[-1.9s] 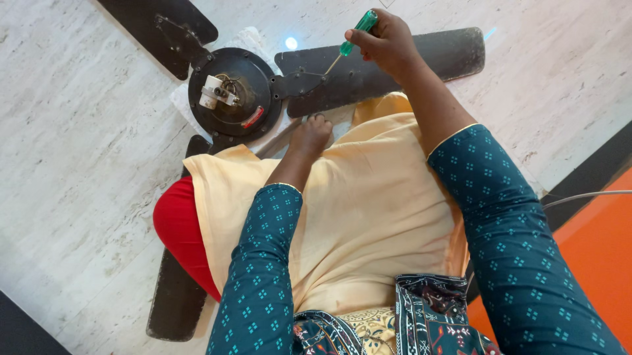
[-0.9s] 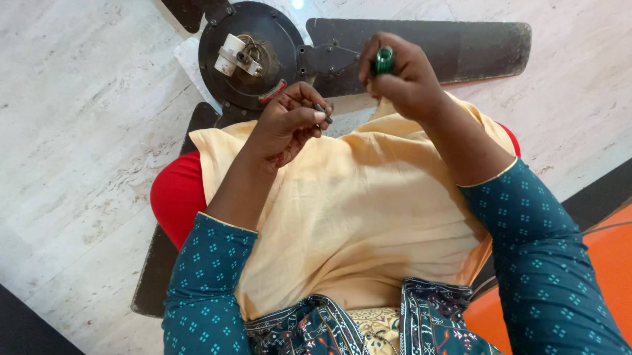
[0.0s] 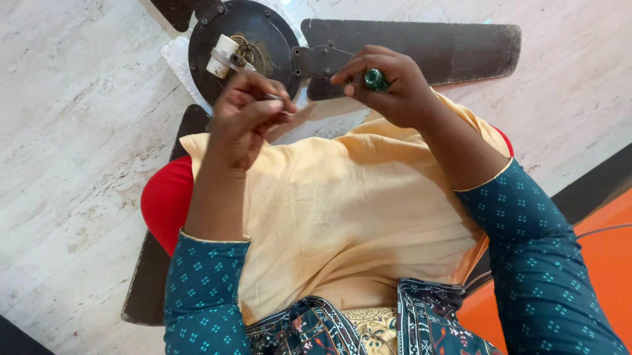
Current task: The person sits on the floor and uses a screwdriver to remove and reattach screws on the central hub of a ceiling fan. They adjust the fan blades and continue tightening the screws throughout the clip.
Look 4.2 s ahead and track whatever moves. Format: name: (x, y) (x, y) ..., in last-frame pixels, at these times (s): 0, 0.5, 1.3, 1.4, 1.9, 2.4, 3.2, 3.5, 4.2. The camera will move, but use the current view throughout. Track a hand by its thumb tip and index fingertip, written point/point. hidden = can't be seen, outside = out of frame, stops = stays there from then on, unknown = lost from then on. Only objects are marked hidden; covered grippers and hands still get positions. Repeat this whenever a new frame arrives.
green-handled screwdriver: (374, 79) (323, 57) (324, 54) (326, 53) (331, 49) (336, 38) (334, 48) stops
dark fan blade: (415, 51) (415, 51) (440, 58) (443, 58) (442, 56) (447, 55) (452, 62) stops
left hand: (274, 105)/(267, 93) (344, 126)/(324, 112) (337, 96)/(340, 110) (337, 98)/(338, 111) (338, 98)/(336, 108) (344, 101)/(340, 111) (345, 101)/(344, 115) stops
right hand: (345, 91)/(339, 81) (323, 63)/(311, 49) (317, 63)/(312, 52) (316, 63)/(313, 52) (323, 56)/(320, 49) (318, 58)/(319, 49) (321, 63)/(318, 57) (319, 62)/(316, 55) (318, 67)/(316, 61)

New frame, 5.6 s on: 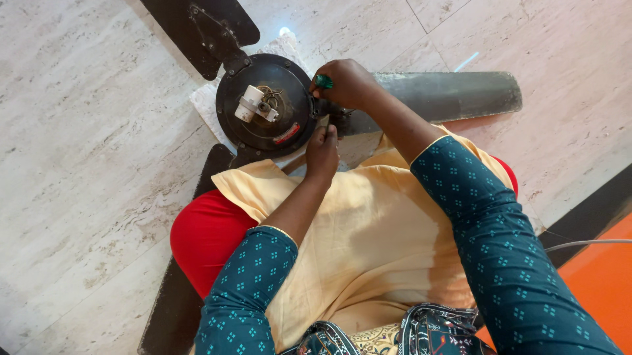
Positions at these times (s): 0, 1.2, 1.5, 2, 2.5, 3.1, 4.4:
dark fan blade: (423, 97) (411, 89) (412, 89) (411, 89) (410, 88) (411, 89) (415, 87)
right hand: (317, 95)/(315, 87) (314, 90)/(316, 82) (316, 91)/(316, 79) (316, 89)/(315, 80) (321, 89)/(313, 85) (309, 89)/(318, 82) (320, 85)/(320, 73)

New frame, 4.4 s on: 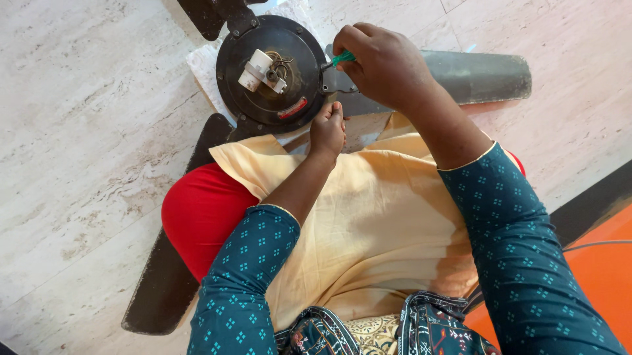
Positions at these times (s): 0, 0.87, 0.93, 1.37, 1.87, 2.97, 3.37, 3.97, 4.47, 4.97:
green-handled screwdriver: (342, 59) (345, 54) (343, 54) (334, 52) (332, 54) (327, 55) (336, 52) (345, 45) (351, 45) (331, 50)
left hand: (338, 102)/(347, 117) (339, 102)/(347, 118) (339, 103)/(347, 118) (338, 103)/(344, 120) (340, 108)/(342, 122) (331, 63)/(329, 39) (337, 62)/(332, 41) (338, 65)/(333, 42) (340, 68)/(331, 48) (328, 69)/(326, 43)
right hand: (340, 63)/(343, 50) (340, 57)/(349, 46) (335, 58)/(345, 48) (320, 57)/(336, 42) (318, 47)/(350, 26) (337, 53)/(348, 39) (337, 64)/(355, 35) (337, 57)/(359, 35) (331, 46)/(359, 31) (324, 59)/(345, 40)

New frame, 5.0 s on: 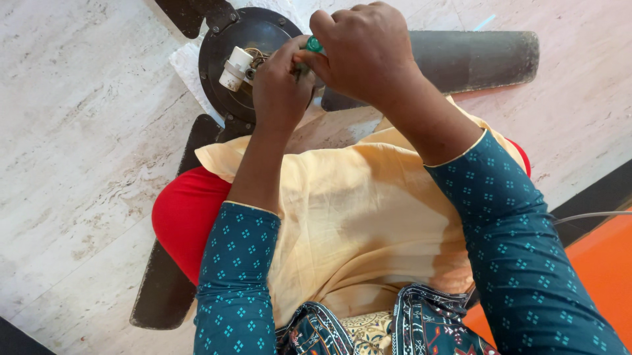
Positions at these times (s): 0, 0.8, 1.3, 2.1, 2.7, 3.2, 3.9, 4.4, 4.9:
green-handled screwdriver: (313, 45) (319, 46) (318, 44) (306, 60) (302, 76) (295, 55) (304, 64) (303, 65) (316, 59)
left hand: (314, 65)/(308, 38) (318, 64)/(313, 45) (315, 60)/(315, 36) (314, 64)/(311, 42) (307, 67)/(307, 56) (306, 67)/(302, 48) (316, 70)/(310, 53) (305, 71)/(305, 51) (310, 78)/(311, 57)
right hand: (305, 55)/(325, 34) (304, 42)/(340, 40) (317, 54)/(333, 34) (316, 57)/(321, 43) (318, 70)/(313, 49) (292, 60)/(319, 44) (325, 64)/(323, 48) (306, 75)/(309, 45) (298, 67)/(329, 57)

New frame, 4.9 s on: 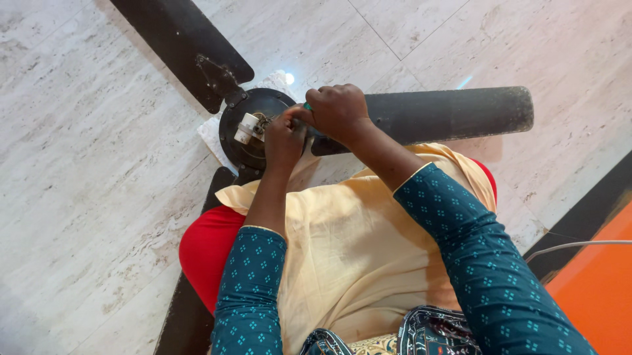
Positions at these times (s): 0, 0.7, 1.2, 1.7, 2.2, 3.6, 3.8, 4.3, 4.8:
left hand: (303, 122)/(302, 106) (293, 119)/(291, 119) (246, 122)/(240, 103) (229, 108)/(222, 96) (235, 105)/(224, 94) (251, 102)/(245, 95) (252, 104)/(246, 97) (258, 102)/(252, 95) (267, 102)/(262, 95)
right hand: (293, 114)/(316, 104) (319, 101)/(311, 85) (317, 104)/(307, 85) (319, 108)/(306, 90) (315, 107)/(304, 95) (305, 112)/(310, 105) (302, 111)/(316, 103) (311, 118)/(314, 108) (306, 116)/(329, 110)

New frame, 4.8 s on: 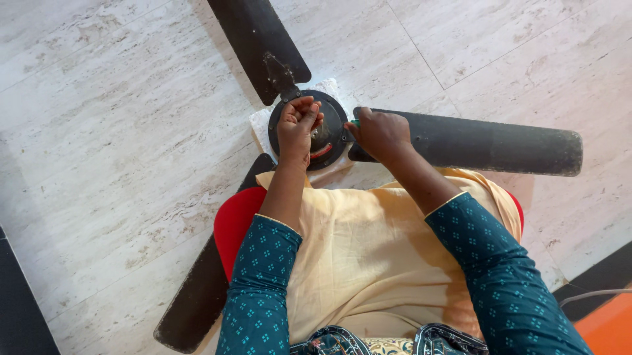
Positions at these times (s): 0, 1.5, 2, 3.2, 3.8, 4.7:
green-handled screwdriver: (354, 124) (370, 150) (373, 145) (375, 144) (380, 132) (377, 129)
left hand: (315, 106)/(312, 100) (358, 143)/(358, 139) (358, 139)/(356, 136) (335, 123)/(336, 120) (328, 125)/(314, 106) (331, 130)/(318, 110)
right hand: (346, 125)/(367, 124) (357, 156)/(361, 140) (360, 149)/(362, 134) (366, 148)/(367, 139) (380, 140)/(376, 127) (372, 132)/(370, 126)

